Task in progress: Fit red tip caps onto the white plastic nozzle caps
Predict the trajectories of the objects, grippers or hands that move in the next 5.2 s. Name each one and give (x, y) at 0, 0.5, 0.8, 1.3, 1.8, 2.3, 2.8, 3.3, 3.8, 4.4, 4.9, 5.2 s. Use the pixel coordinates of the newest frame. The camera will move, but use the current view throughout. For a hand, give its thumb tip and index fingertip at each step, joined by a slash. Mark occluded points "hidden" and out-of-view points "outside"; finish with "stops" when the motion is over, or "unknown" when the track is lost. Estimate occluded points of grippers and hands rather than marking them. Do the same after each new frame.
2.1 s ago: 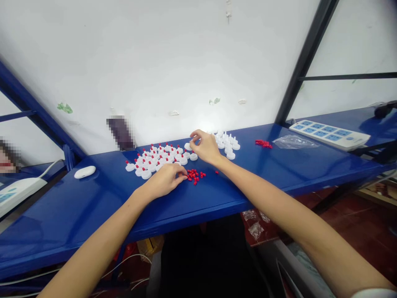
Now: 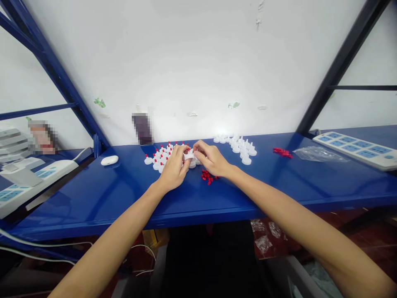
white plastic nozzle cap: (189, 155) (186, 159) (186, 159) (188, 159) (197, 159) (199, 163) (195, 160) (205, 157) stops
red tip cap: (187, 151) (188, 153) (188, 153) (190, 155) (197, 154) (200, 158) (194, 155) (205, 149) (204, 155) stops
white plastic nozzle cap: hidden hidden hidden hidden hidden hidden hidden hidden (247, 154) (244, 156) (197, 150) (191, 158)
red tip cap: hidden hidden hidden hidden hidden hidden hidden hidden hidden (202, 174) (186, 154) (206, 196)
left hand: (189, 159)/(192, 150) (190, 160)/(193, 156) (190, 159)/(193, 158) (190, 162)/(194, 151) (190, 164)/(194, 152) (182, 156)/(185, 160) (191, 161)/(196, 158) (202, 174)/(211, 169) (201, 175)/(208, 173) (201, 175)/(204, 176) (187, 156)/(190, 152) (188, 161)/(194, 154)
right hand: (195, 153)/(194, 154) (189, 161)/(192, 166) (188, 162)/(190, 164) (192, 159)/(195, 165) (200, 158)/(200, 158) (204, 163)/(203, 164) (199, 162)/(195, 157) (206, 150)/(207, 152) (247, 156)/(249, 155) (244, 158)/(243, 160) (202, 148)/(194, 146) (192, 164)/(185, 151)

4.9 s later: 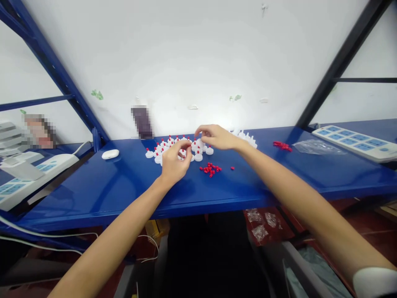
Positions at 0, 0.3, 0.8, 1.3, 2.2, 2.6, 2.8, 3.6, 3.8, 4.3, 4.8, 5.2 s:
white plastic nozzle cap: (199, 143) (194, 151) (195, 148) (198, 151) (194, 151) (186, 148) (187, 148) (197, 155) (197, 155) (199, 158) (195, 156) (195, 153)
red tip cap: (190, 147) (209, 187) (209, 187) (209, 187) (209, 187) (209, 187) (208, 188) (203, 178) (205, 170) hidden hidden hidden
red tip cap: hidden hidden hidden hidden hidden hidden hidden hidden hidden (213, 162) (198, 149) (197, 148)
left hand: (189, 149)/(192, 145) (191, 153)/(196, 147) (195, 156)/(197, 141) (199, 157)/(197, 141) (194, 155)/(194, 151) (188, 148)/(188, 141) (189, 148)/(191, 144) (196, 156)/(201, 156) (195, 156)/(201, 156) (197, 159)/(204, 158) (194, 159)/(200, 146) (195, 155)/(194, 141)
right hand: (204, 141)/(196, 140) (194, 156)/(188, 144) (197, 150)/(195, 135) (197, 149)/(195, 136) (196, 147)/(196, 145) (206, 175)/(207, 174) (210, 189)/(207, 186) (204, 180)/(203, 177) (205, 170)/(205, 168) (216, 163)/(214, 163) (198, 159)/(196, 155) (200, 157)/(197, 157)

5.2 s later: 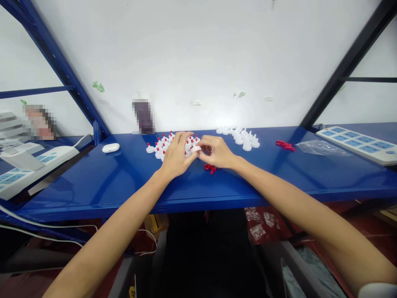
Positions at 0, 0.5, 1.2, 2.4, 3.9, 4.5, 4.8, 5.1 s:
white plastic nozzle cap: hidden hidden hidden (233, 131) (221, 141) (191, 149) stops
left hand: (195, 151)/(195, 136) (196, 152)/(188, 152) (200, 154)/(192, 158) (192, 154)/(187, 160) (194, 153)/(192, 157) (195, 149)/(194, 145) (195, 150)/(194, 149) (195, 150)/(194, 150)
right hand: (200, 153)/(197, 153) (198, 154)/(198, 155) (201, 158)/(205, 161) (231, 126)/(231, 127) (223, 135)/(220, 137) (206, 160)/(208, 160) (208, 166)/(207, 167) (205, 165)/(204, 167)

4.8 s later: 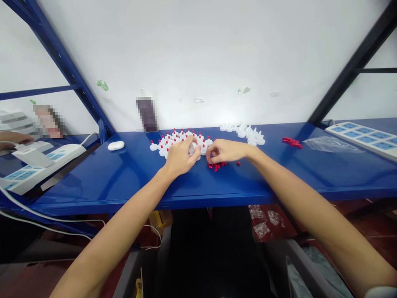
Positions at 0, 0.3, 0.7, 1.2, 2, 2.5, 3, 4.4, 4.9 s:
red tip cap: (209, 162) (206, 161) (203, 148) (203, 137) (200, 141) (198, 138) (198, 143) hidden hidden
left hand: (199, 147)/(197, 146) (199, 147)/(197, 147) (199, 147)/(198, 143) (199, 147)/(199, 140) (206, 152)/(202, 139) (198, 151)/(199, 136) (201, 153)/(195, 146) (200, 149)/(195, 151) (198, 149)/(193, 154)
right hand: (211, 163)/(210, 164) (208, 162)/(207, 164) (205, 150)/(205, 153) (203, 137)/(204, 140) (201, 145)/(197, 147) (200, 151)/(195, 142) (200, 154)/(192, 147) (199, 153)/(198, 150) (197, 152)/(198, 156)

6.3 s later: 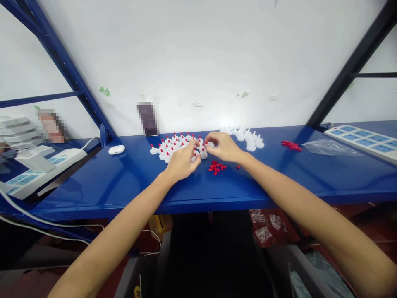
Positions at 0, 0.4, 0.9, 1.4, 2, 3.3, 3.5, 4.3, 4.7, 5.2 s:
white plastic nozzle cap: (210, 146) (215, 145) (219, 144) hidden hidden hidden hidden hidden hidden hidden
red tip cap: (207, 142) (223, 139) hidden hidden hidden hidden hidden hidden hidden hidden
white plastic nozzle cap: hidden hidden hidden hidden hidden (221, 139) (222, 141) (216, 151) (215, 149) (214, 147)
red tip cap: hidden hidden hidden hidden hidden hidden hidden (215, 164) (213, 161) (212, 151)
left hand: (199, 156)/(200, 149) (201, 163)/(205, 165) (204, 166)/(210, 164) (202, 165)/(210, 160) (201, 156)/(207, 153) (209, 155)/(214, 154) (209, 155)/(213, 155) (211, 162)/(211, 162) (211, 161)/(212, 161) (211, 154)/(213, 154)
right hand: (207, 148)/(206, 146) (222, 143)/(223, 144) (216, 138)/(214, 141) (214, 137)/(215, 147) (219, 133)/(218, 136) (224, 138)/(218, 140) (225, 139)/(219, 141) (216, 147)/(211, 146) (215, 148)/(214, 149) (214, 149)/(214, 149)

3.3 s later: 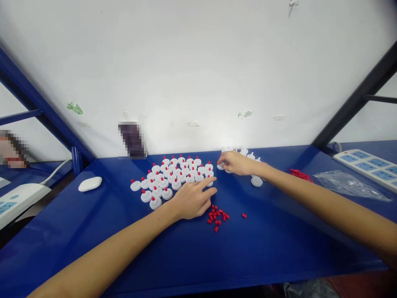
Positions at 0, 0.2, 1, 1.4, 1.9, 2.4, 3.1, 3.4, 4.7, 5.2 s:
white plastic nozzle cap: (221, 166) (223, 170) (217, 188) (215, 188) (215, 187) (213, 186) (209, 185) hidden (210, 187) (210, 187)
red tip cap: hidden hidden (215, 208) (213, 204) (213, 194) (207, 185) (205, 183) (207, 184) (210, 177) (209, 178)
left hand: (208, 197)/(214, 192) (208, 197)/(213, 194) (211, 207)/(210, 204) (211, 206)/(212, 203) (211, 199)/(214, 197) (207, 190)/(210, 187) (206, 187)/(209, 185) (206, 188)/(210, 185) (208, 191)/(211, 177) (207, 191)/(210, 178)
right hand: (225, 165)/(218, 166) (227, 169)/(219, 170) (216, 184)/(210, 181) (215, 186)/(214, 186) (214, 190)/(215, 189) (212, 190)/(210, 188) (212, 190)/(209, 190) (212, 191)/(210, 192) (216, 193)/(211, 183) (214, 191)/(210, 184)

